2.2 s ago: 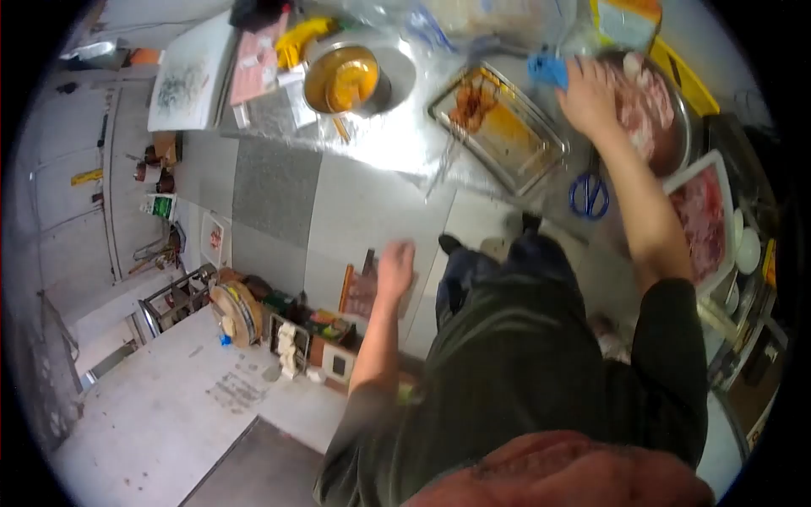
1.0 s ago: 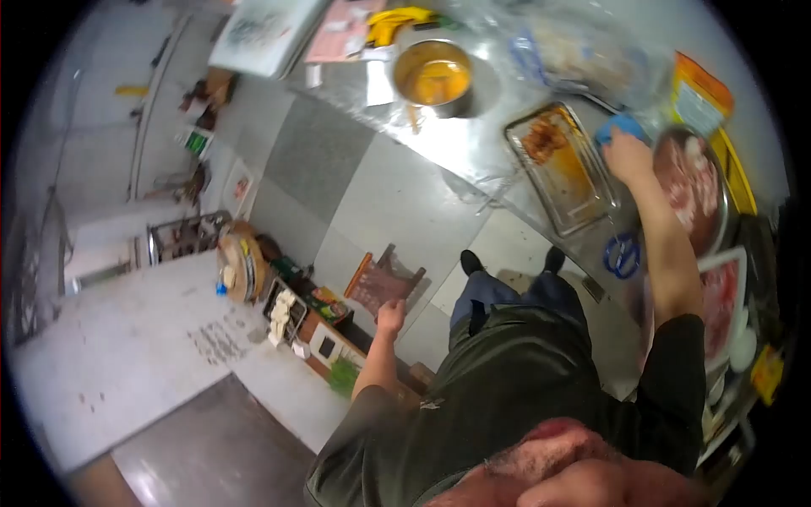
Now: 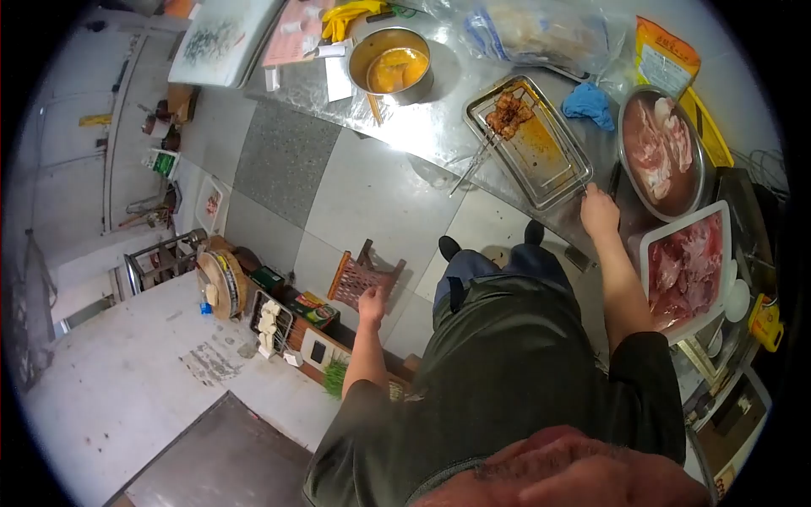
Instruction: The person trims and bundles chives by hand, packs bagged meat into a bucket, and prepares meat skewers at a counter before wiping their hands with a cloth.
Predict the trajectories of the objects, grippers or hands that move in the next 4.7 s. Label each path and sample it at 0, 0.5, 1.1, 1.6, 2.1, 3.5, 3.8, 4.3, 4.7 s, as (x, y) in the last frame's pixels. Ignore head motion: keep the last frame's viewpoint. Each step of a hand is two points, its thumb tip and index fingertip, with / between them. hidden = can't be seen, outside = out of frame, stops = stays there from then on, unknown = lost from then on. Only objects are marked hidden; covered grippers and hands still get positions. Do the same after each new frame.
thin metal skewer: (569, 161) (585, 171) (583, 175) (583, 191) (462, 79) (163, 97) (144, 101) (117, 138) (102, 164)
left hand: (381, 287)/(382, 291) (387, 293)/(388, 296) (381, 312)/(383, 313) (354, 336)/(360, 338) (279, 280)/(286, 282) (159, 212)/(164, 214) (175, 211)/(180, 212) (144, 205)/(148, 206) (134, 209)/(137, 207)
right hand: (587, 198)/(592, 195) (604, 206)/(603, 205) (593, 206)/(595, 208) (583, 220)/(587, 224) (458, 100)/(465, 105) (158, 102)/(163, 102) (144, 104)/(149, 102) (115, 140)/(118, 137) (102, 162)/(104, 160)

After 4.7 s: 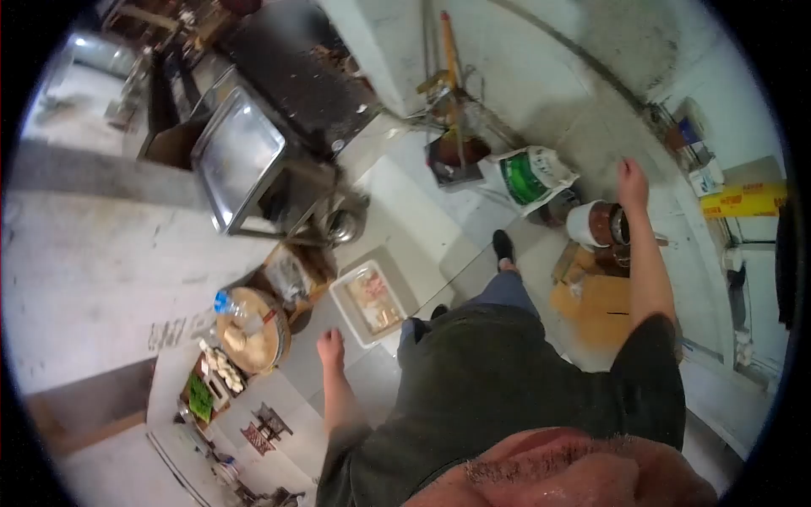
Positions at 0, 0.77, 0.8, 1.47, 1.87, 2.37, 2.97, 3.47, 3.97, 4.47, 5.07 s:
left hand: (336, 329)/(341, 334) (417, 346)/(420, 353) (422, 349)/(425, 355) (444, 384)/(446, 388) (333, 465)/(325, 456) outside (410, 489)/(420, 488) (337, 506)/(341, 504) outside outside outside
right hand: (623, 162)/(625, 163) (601, 72)/(605, 70) (599, 72)/(604, 71) (549, 71)/(553, 64) (393, 214)/(394, 202) (353, 319)/(355, 310) (267, 390)/(268, 384) (241, 451)/(239, 445) (248, 430)/(246, 422) (219, 476)/(219, 471) (236, 473)/(238, 470)

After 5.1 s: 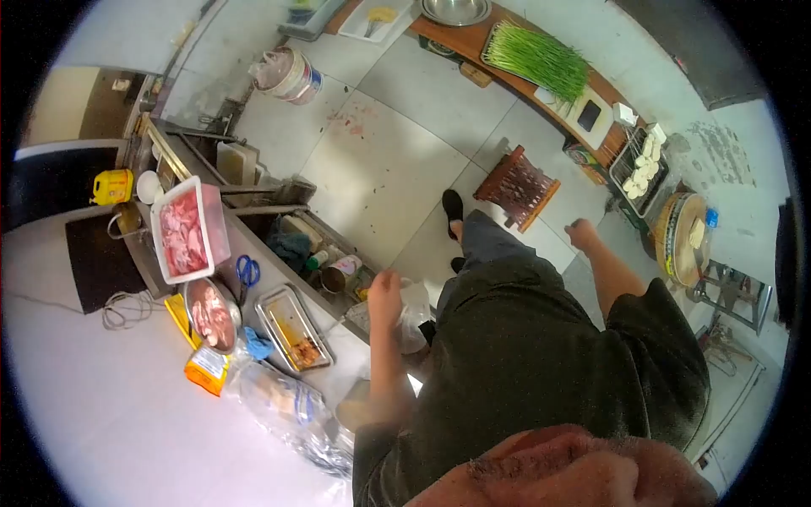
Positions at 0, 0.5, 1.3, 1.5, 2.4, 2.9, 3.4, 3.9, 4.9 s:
left hand: (394, 276)/(394, 274) (331, 176)/(328, 182) (302, 4)/(300, 2) (301, 71)/(302, 79) (285, 96)/(290, 103) (294, 92)/(299, 99) (289, 89)/(293, 95) (289, 95)/(293, 102) (275, 98)/(279, 104)
right hand: (563, 228)/(572, 234) (490, 120)/(496, 120) (296, 20)/(295, 24) (331, 9)/(338, 12) (411, 14)/(421, 13) (482, 53)/(490, 60) (456, 29)/(468, 35) (458, 34)/(469, 39) (445, 42)/(455, 46)

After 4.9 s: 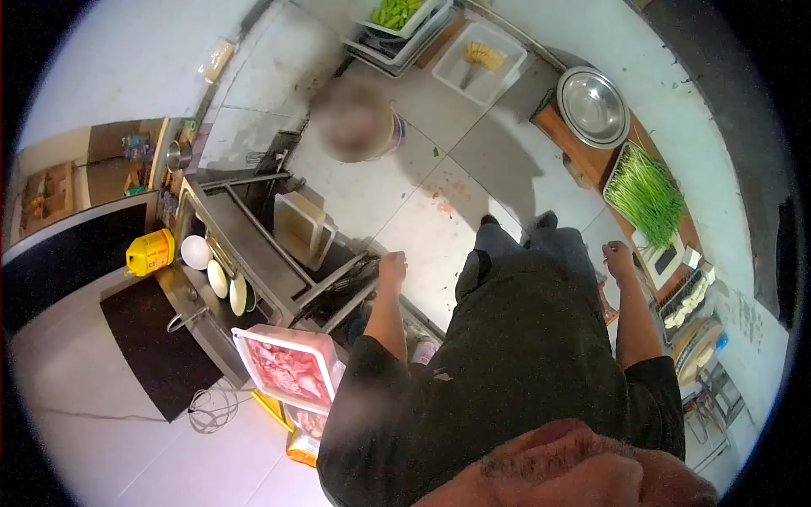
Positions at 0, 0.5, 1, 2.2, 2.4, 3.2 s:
left hand: (403, 254)/(405, 256) (398, 183)/(400, 186) (328, 153)/(334, 160) (477, 27)/(470, 30) (501, 48)/(492, 48) (630, 154)/(621, 150)
right hand: (605, 246)/(609, 245) (578, 188)/(582, 192) (526, 77)/(530, 85) (492, 227)/(485, 230) (520, 257)/(513, 256) (656, 269)/(654, 272)

